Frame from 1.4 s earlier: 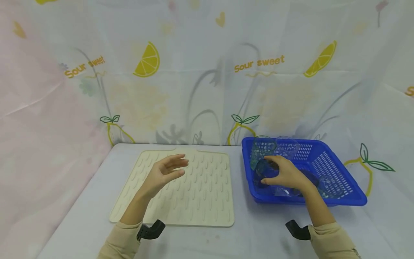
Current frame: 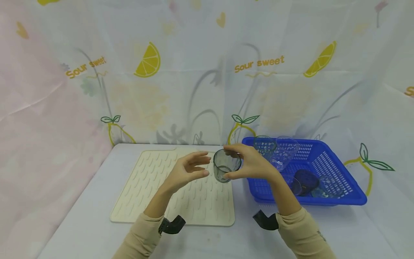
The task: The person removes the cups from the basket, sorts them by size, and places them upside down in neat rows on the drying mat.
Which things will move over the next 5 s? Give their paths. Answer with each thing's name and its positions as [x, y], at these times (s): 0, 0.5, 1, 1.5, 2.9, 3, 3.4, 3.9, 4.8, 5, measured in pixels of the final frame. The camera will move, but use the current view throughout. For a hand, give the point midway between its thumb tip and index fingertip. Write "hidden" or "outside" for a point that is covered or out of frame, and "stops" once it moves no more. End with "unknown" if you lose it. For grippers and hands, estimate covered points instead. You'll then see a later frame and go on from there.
smoky gray glass cup: [226, 165] [218, 169] [216, 170] [214, 170] [215, 169] [218, 168] stops
left hand: [205, 163] [210, 166] [211, 166] [210, 165] [207, 164] [207, 165] [208, 169] [213, 173] [216, 182] [211, 182]
right hand: [221, 162] [212, 165] [211, 166] [213, 165] [214, 177] [217, 175] [224, 166] [223, 160] [215, 165] [215, 163]

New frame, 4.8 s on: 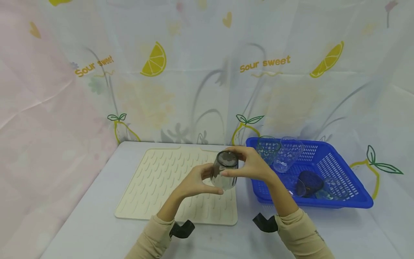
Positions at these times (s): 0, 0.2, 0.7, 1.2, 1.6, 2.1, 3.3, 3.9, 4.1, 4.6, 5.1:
smoky gray glass cup: [225, 170] [225, 168] [223, 164] [226, 163] [224, 161] [223, 156] [217, 151] [219, 151] [218, 152] [216, 155] [216, 156]
left hand: [219, 181] [214, 180] [195, 193] [156, 201] [128, 207] [119, 214] [123, 211] stops
right hand: [218, 164] [219, 162] [218, 159] [220, 157] [220, 156] [219, 150] [213, 146] [214, 146] [214, 146] [213, 150] [213, 150]

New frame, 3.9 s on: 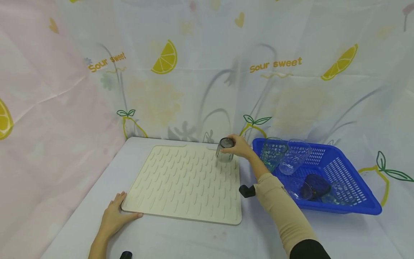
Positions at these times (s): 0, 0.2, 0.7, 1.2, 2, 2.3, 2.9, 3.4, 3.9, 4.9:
right hand: [220, 145] [221, 145] [219, 149] [219, 149] [220, 148] [219, 150] [230, 161] [246, 171] [269, 176] [306, 179]

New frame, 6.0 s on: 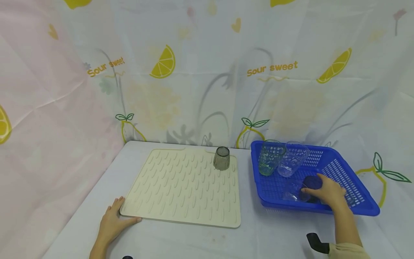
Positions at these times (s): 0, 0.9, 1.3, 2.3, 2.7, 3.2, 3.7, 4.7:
small clear glass cup: [296, 194] [294, 192] [291, 191] [287, 190] [286, 181] [289, 177] [286, 173] [272, 173]
smoky gray glass cup: [312, 188] hidden hidden [319, 195] stops
right hand: [309, 182] [292, 189] [287, 187] [284, 190] [287, 180] [291, 171] [287, 169] [271, 168]

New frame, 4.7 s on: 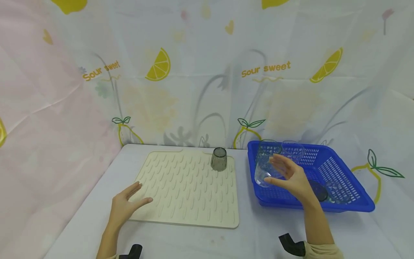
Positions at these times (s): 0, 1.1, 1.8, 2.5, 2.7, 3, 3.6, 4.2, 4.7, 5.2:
small clear glass cup: [268, 172] [241, 168] [228, 170] [224, 170] [222, 169] [224, 169] [224, 169] [222, 178] [223, 171] [215, 165]
left hand: [140, 191] [187, 171] [214, 167] [219, 167] [219, 166] [220, 164] [212, 170] [221, 186] [202, 190] [163, 205]
right hand: [267, 167] [239, 166] [225, 167] [221, 165] [223, 164] [217, 174] [229, 170] [218, 171] [216, 165] [208, 160]

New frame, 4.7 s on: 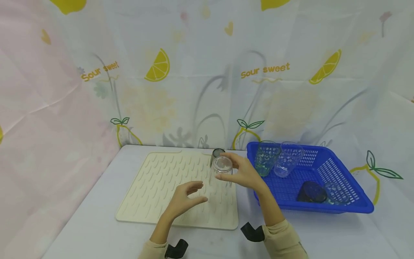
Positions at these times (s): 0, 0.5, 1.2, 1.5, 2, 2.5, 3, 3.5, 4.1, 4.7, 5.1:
small clear glass cup: [222, 172] [214, 166] [201, 154] [197, 152] [195, 153] [197, 156] [198, 158] stops
left hand: [202, 191] [162, 206] [125, 216] [122, 218] stops
right hand: [215, 166] [207, 162] [196, 151] [191, 147] [189, 149] [191, 151] [192, 152] [194, 151] [194, 151] [197, 150] [200, 148]

